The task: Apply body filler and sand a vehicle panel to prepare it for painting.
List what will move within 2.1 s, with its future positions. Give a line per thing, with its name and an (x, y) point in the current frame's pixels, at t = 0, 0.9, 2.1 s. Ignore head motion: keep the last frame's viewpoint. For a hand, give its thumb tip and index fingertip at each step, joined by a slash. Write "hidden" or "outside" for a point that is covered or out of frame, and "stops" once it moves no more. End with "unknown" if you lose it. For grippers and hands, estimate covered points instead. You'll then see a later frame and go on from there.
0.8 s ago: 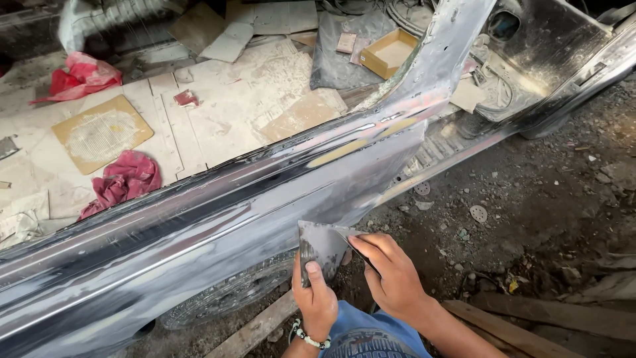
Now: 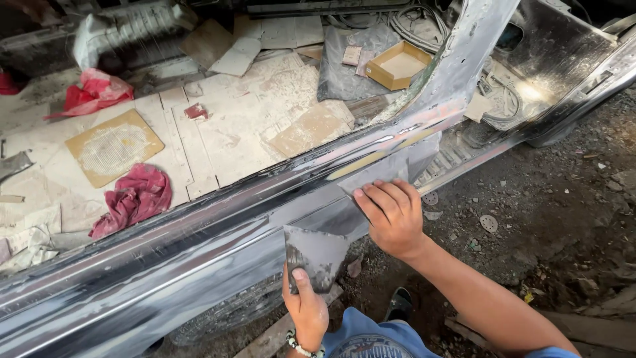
flat metal filler spreader: (376, 176) (361, 180) (380, 164)
left hand: (297, 271)/(294, 252) (283, 272)/(284, 257) (283, 268)/(286, 253)
right hand: (370, 201)/(358, 191) (344, 203)/(335, 196) (361, 188)/(354, 181)

